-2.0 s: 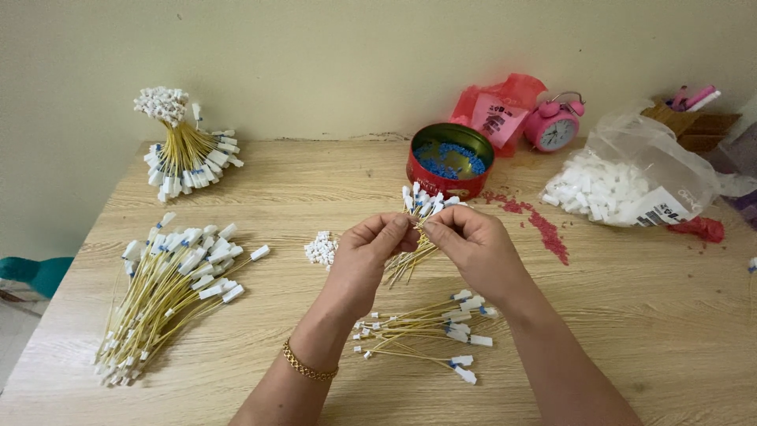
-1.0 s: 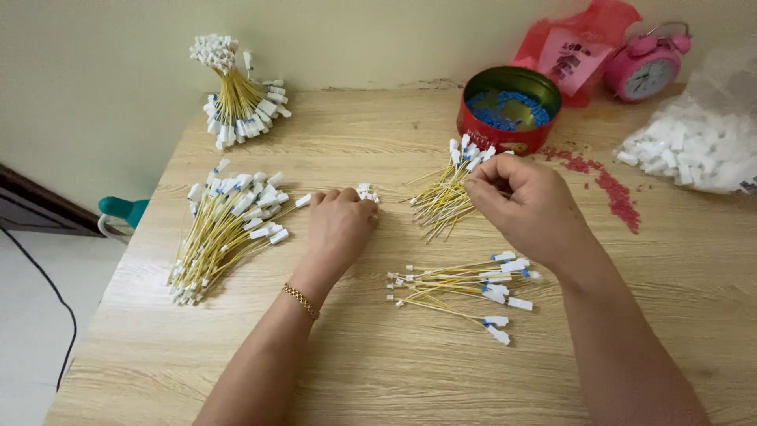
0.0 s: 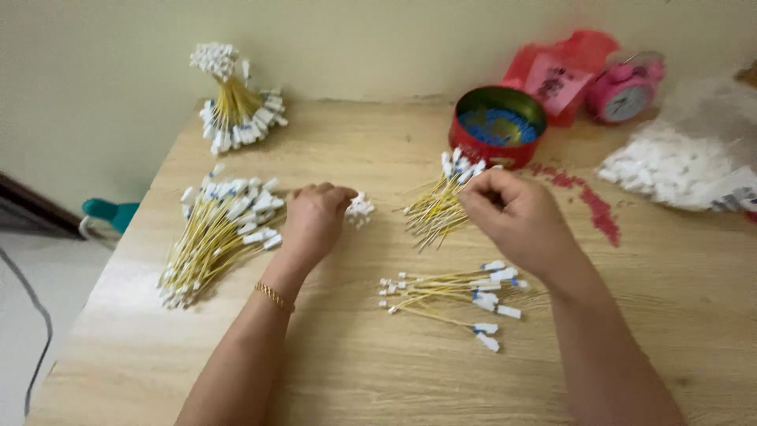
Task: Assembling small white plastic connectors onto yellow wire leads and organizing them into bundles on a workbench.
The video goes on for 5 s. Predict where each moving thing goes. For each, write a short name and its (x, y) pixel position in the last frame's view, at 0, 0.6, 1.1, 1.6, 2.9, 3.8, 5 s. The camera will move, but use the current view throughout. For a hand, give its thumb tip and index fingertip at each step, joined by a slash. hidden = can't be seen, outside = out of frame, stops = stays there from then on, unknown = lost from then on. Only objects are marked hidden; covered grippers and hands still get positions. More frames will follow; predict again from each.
yellow wire lead with white and blue end: (459, 193) (450, 198) (433, 215) (429, 216) (450, 212) hidden hidden
yellow wire lead with white and blue end: hidden hidden hidden hidden hidden (482, 181) (424, 204)
left hand: (345, 202)/(355, 197) (372, 220)/(365, 219) (410, 217)/(415, 203) (409, 214)/(417, 208) (402, 226)/(406, 220) (472, 213)/(464, 175) (405, 210)/(417, 206)
right hand: (463, 200)/(465, 205) (457, 199)/(461, 208) (439, 215)/(443, 225) (438, 216)/(444, 224) (483, 195)/(482, 202) (492, 185)/(492, 183) (435, 205)/(436, 211)

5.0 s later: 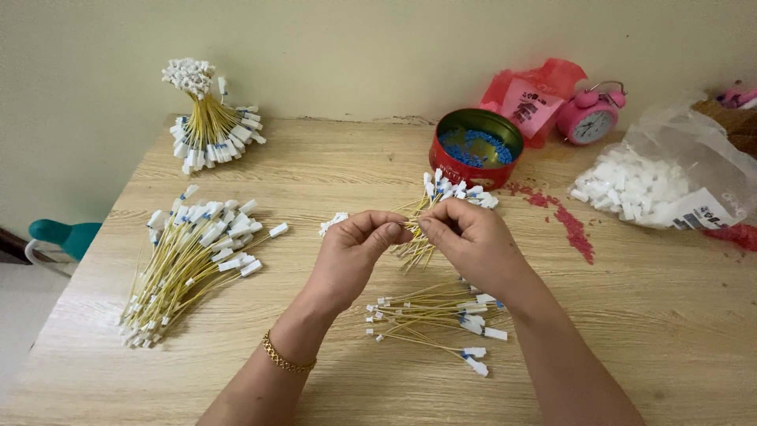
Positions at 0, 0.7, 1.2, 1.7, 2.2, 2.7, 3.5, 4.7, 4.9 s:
left hand: (394, 227)/(405, 223) (395, 226)/(404, 225) (396, 225)/(407, 231) (393, 229)/(398, 236) (324, 224)/(322, 215) (343, 243)/(335, 242) (386, 234)/(394, 226) stops
right hand: (424, 223)/(424, 228) (423, 224)/(421, 231) (417, 225)/(417, 226) (413, 233)/(416, 236) (409, 231)/(416, 240) (408, 236)/(413, 242) (414, 233)/(415, 242) (415, 238)/(418, 245) (411, 238)/(415, 247)

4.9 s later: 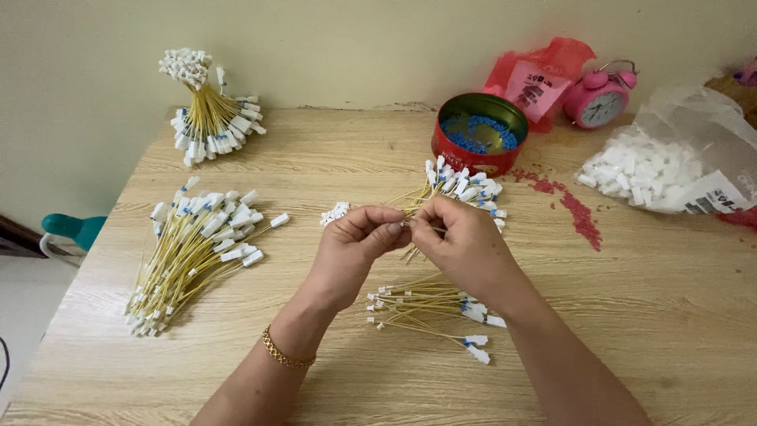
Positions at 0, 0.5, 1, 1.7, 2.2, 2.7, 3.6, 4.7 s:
yellow wire lead with white and blue end: (409, 221) (417, 227) (433, 284) hidden hidden hidden hidden hidden
yellow wire lead with white and blue end: hidden hidden (474, 221) (452, 188) (439, 191) (450, 191) (444, 198) (440, 196)
left hand: (392, 223)/(401, 216) (396, 231)/(403, 226) (393, 289)/(397, 284) (440, 191)/(439, 175) (430, 195)/(441, 205) (422, 198)/(427, 205) (420, 190)/(433, 200) (427, 193)/(431, 200)
right hand: (414, 225)/(419, 234) (422, 224)/(425, 233) (486, 229)/(499, 219) (474, 208)/(474, 187) (455, 202)/(456, 184) (477, 199)/(472, 182) (460, 201)/(461, 203) (454, 205)/(451, 207)

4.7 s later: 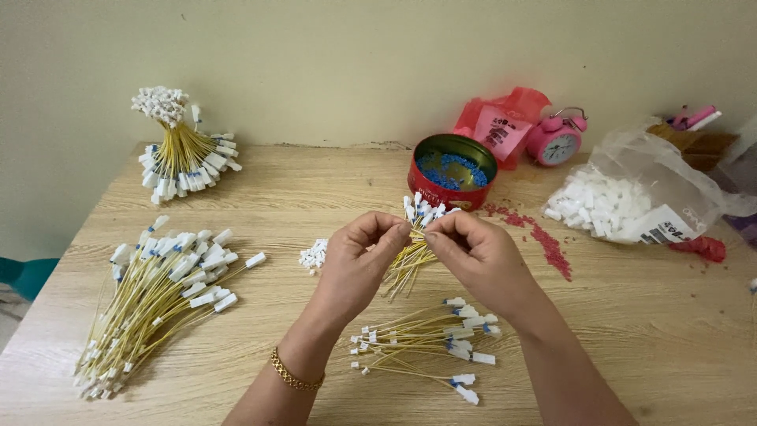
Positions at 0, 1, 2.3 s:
yellow wire lead with white and blue end: (418, 232) (409, 243) (395, 266)
left hand: (406, 230)/(409, 236) (302, 244)/(301, 243) (365, 262)/(375, 259)
right hand: (431, 239)/(428, 242) (415, 248)/(417, 255) (403, 264)/(406, 275)

